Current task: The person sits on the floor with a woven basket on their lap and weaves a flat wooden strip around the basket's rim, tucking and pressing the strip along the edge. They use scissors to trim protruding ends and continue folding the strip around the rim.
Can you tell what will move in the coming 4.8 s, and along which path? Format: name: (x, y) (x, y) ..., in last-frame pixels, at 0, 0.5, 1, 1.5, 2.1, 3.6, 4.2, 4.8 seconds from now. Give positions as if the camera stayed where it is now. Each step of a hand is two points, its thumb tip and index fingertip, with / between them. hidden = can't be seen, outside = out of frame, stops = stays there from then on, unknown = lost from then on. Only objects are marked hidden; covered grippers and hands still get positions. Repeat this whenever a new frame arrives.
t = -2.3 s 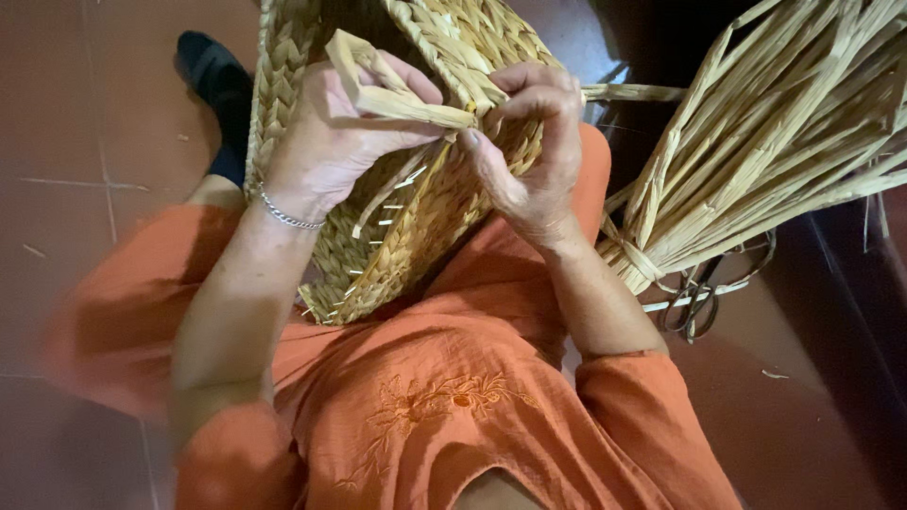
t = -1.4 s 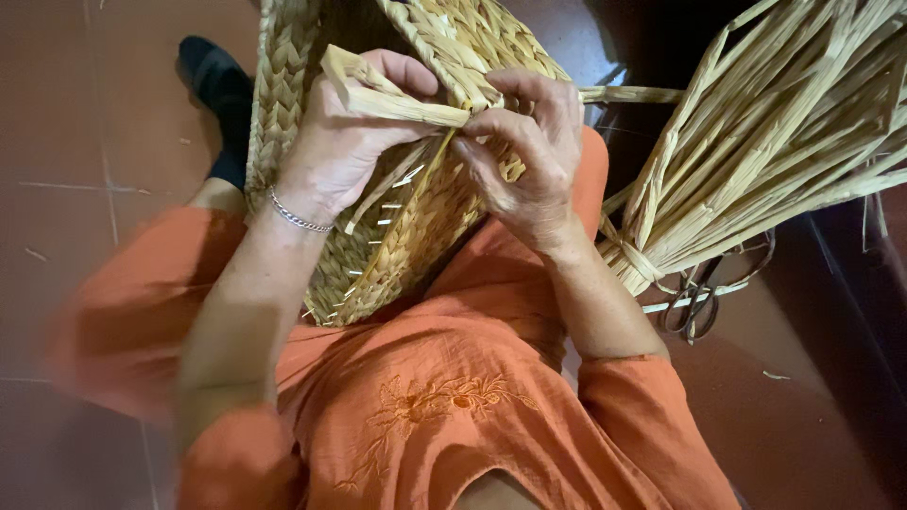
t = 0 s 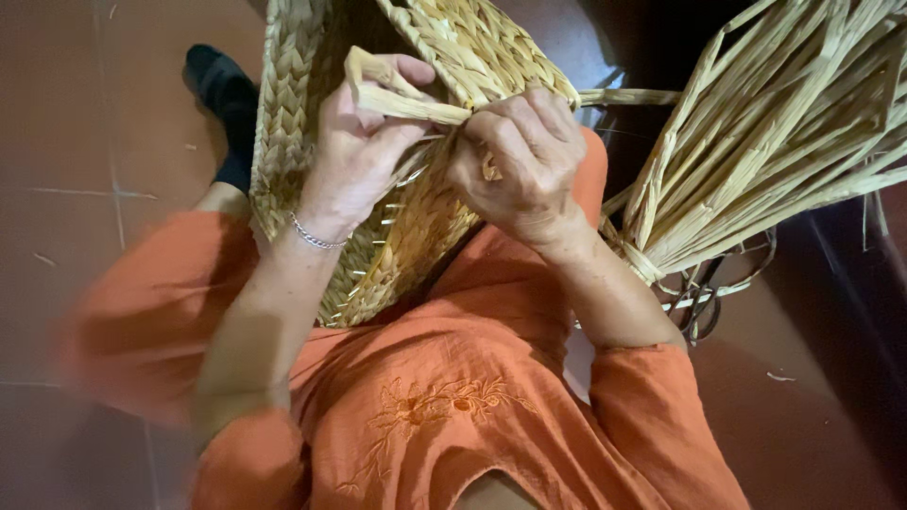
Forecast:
woven straw basket: (411, 153) (406, 153) (400, 154) (401, 156) (403, 151) (391, 144) (380, 114) (382, 116)
flat dried weaving strip: (371, 96) (375, 108) (468, 155) (512, 187) (478, 191) (306, 107) (326, 4) (318, 18)
left hand: (434, 118)/(425, 75) (449, 147)/(424, 80) (445, 143)/(428, 99) (447, 146)/(435, 114) (407, 168)/(417, 150) (385, 77)/(405, 77) outside outside
right hand: (474, 131)/(475, 125) (464, 143)/(482, 131) (523, 225)/(532, 222) (574, 257)/(575, 260) (479, 214)/(487, 171) (450, 117)/(461, 58) (444, 82)/outside (435, 85)/outside

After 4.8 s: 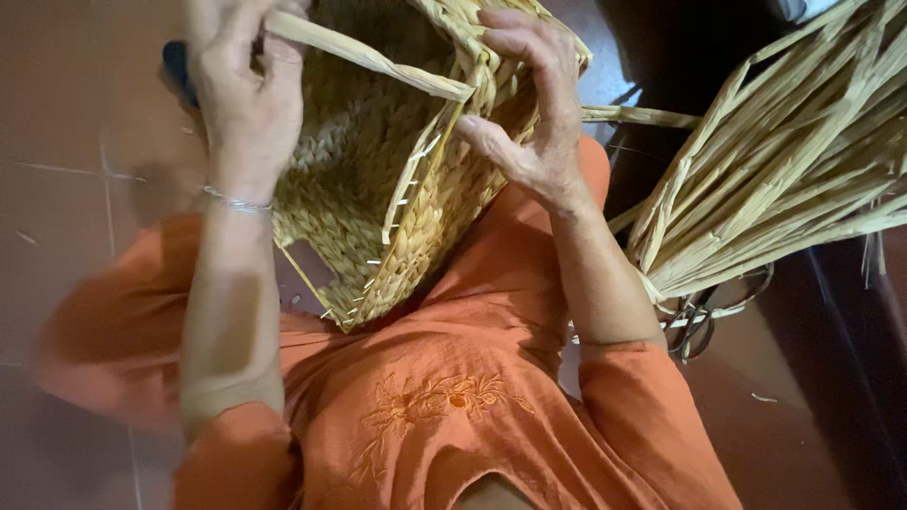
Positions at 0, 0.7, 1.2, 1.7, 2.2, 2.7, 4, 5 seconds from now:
flat dried weaving strip: (347, 48) (383, 99) (383, 110) (385, 100) (387, 106) (391, 110) (397, 113) (496, 139)
left hand: (295, 18)/(303, 11) (409, 102)/(405, 79) (431, 123)/(418, 101) (448, 114)/(429, 88) (428, 116)/(427, 82) (447, 118)/(435, 81) (435, 109)/(436, 101) (441, 121)/(439, 79)
right hand: (459, 122)/(494, 41) (457, 118)/(492, 97) (462, 121)/(478, 110) (461, 117)/(475, 106) (465, 123)/(479, 107) (463, 117)/(478, 104) (458, 126)/(477, 110) (572, 177)/(581, 183)

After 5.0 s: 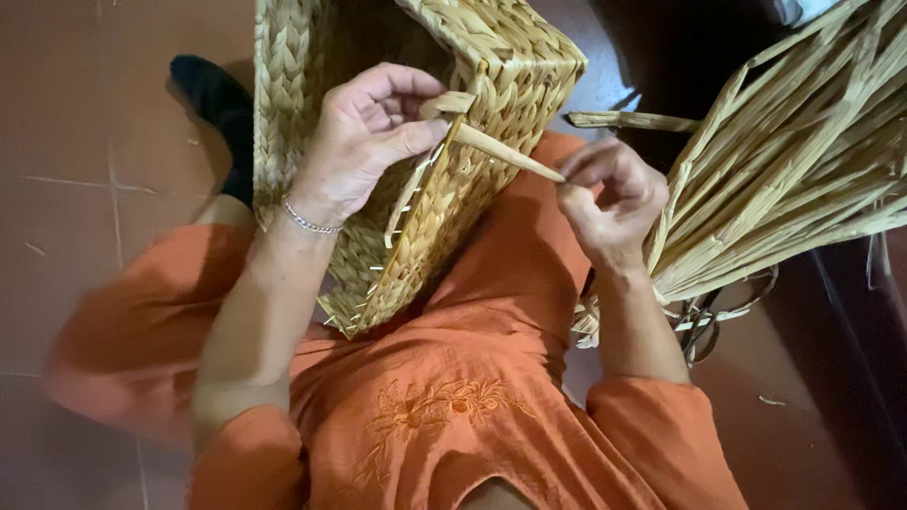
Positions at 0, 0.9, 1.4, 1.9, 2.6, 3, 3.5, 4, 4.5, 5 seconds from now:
flat dried weaving strip: (493, 147) (488, 164) (488, 188) (324, 101) (373, 53) (383, 87) (400, 121) (395, 118) (403, 103) (401, 117)
left hand: (437, 130)/(435, 89) (446, 136)/(439, 105) (456, 141)/(444, 113) (432, 105)/(423, 91) (351, 55)/outside (363, 70)/(382, 56) (424, 130)/(429, 105) (428, 137)/(421, 110) (441, 126)/(435, 106) (432, 136)/(440, 115)
right hand: (569, 184)/(579, 190) (489, 179)/(514, 196) (492, 199)/(502, 224) (487, 119)/(505, 52) (460, 124)/(498, 50) (461, 123)/(513, 44) (461, 126)/(509, 52) (459, 125)/(508, 51) (466, 124)/(503, 104) (471, 139)/(478, 125)

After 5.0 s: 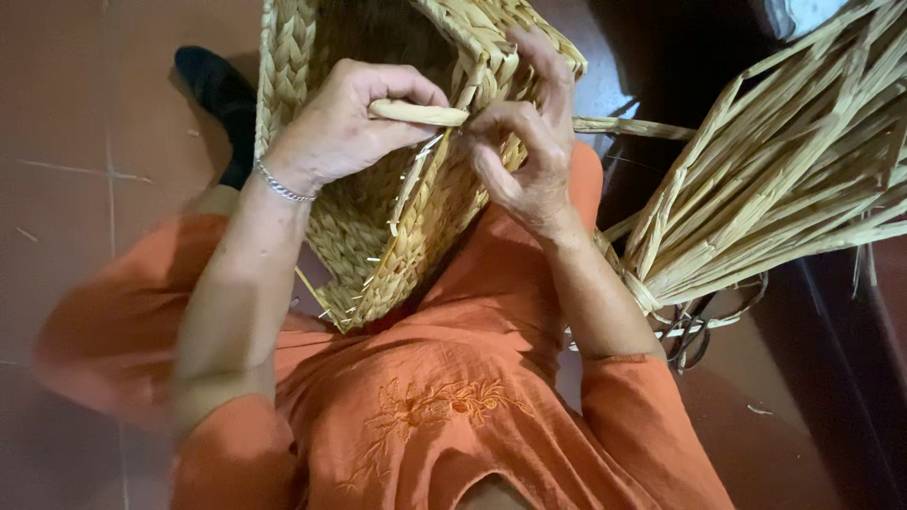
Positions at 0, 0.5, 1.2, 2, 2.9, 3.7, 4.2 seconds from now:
flat dried weaving strip: (408, 112) (442, 112) (489, 160) (479, 172) (378, 102) (363, 127) (358, 104)
left hand: (437, 132)/(446, 111) (435, 123)/(442, 97) (454, 143)/(450, 104) (456, 149)/(441, 107) (393, 104)/(368, 57) (419, 129)/(414, 103) (421, 128)/(423, 89)
right hand: (474, 137)/(482, 123) (493, 144)/(511, 153) (517, 199)/(527, 174) (490, 196)/(505, 204) (458, 121)/(514, 30) (446, 131)/(449, 122) (452, 129)/(467, 114)

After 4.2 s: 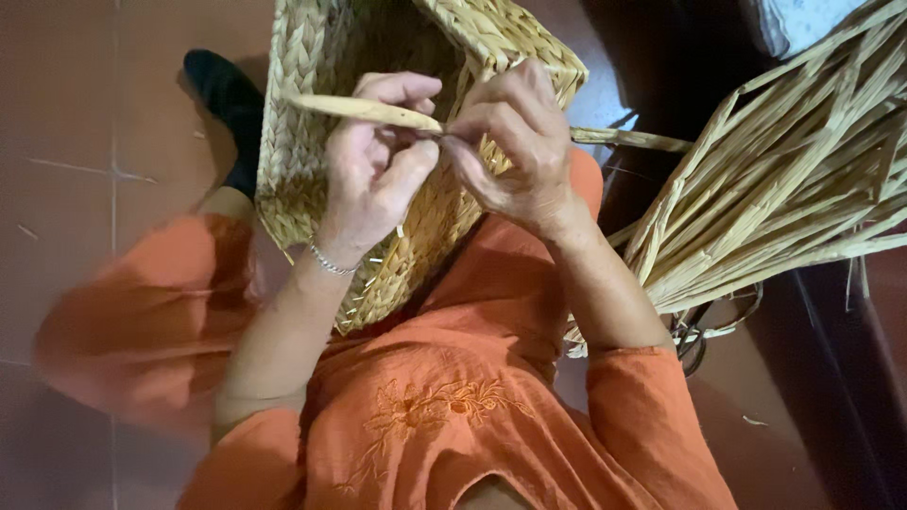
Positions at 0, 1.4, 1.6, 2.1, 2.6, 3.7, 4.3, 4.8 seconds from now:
flat dried weaving strip: (363, 109) (413, 120) (416, 123) (418, 119) (422, 128) (436, 143) (479, 181) (476, 177)
left hand: (423, 134)/(426, 97) (424, 141)/(419, 115) (431, 146)/(424, 122) (434, 142)/(420, 124) (445, 147)/(436, 128) (424, 156)/(421, 106) (447, 164)/(442, 127) (439, 158)/(436, 139)
right hand: (453, 136)/(468, 122) (454, 151)/(529, 54) (452, 152)/(529, 55) (455, 150)/(529, 55) (458, 150)/(541, 59) (467, 165)/(483, 169) (513, 210)/(524, 215) (509, 225)/(508, 209)

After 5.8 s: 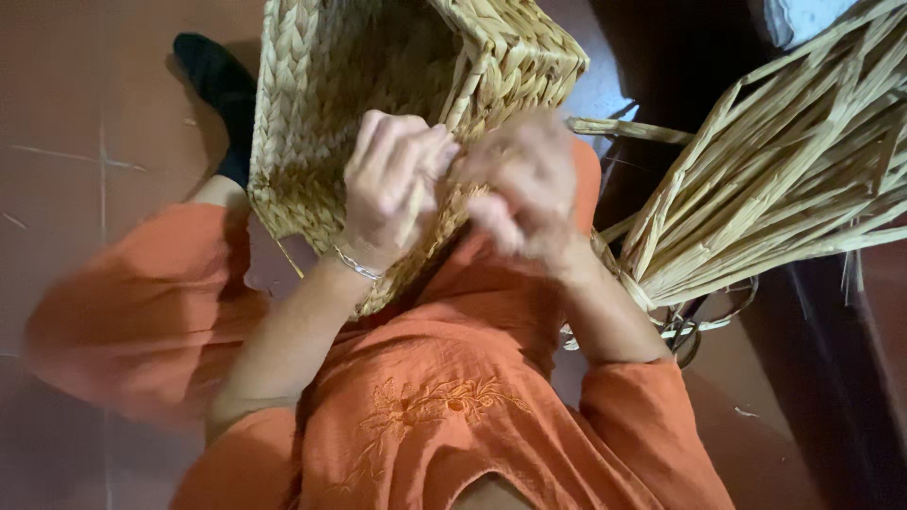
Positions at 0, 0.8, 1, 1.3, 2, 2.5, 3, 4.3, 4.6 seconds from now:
flat dried weaving strip: (415, 201) (400, 103) (410, 115) (408, 114) (411, 126) (405, 116) (418, 137) (426, 132) (429, 128)
left hand: (451, 142)/(436, 129) (399, 110)/(403, 82) (392, 99)/(401, 91) (400, 110)/(409, 90) (419, 134)/(428, 110) (403, 128)/(406, 115) (425, 158)/(416, 146) (407, 155)/(413, 132) (409, 144)/(417, 123)
right hand: (455, 194)/(468, 163) (444, 145)/(510, 37) (444, 142)/(510, 40) (447, 142)/(508, 41) (448, 135)/(509, 41) (430, 155)/(509, 44) (440, 149)/(517, 37) (441, 153)/(521, 44) (445, 155)/(521, 46)

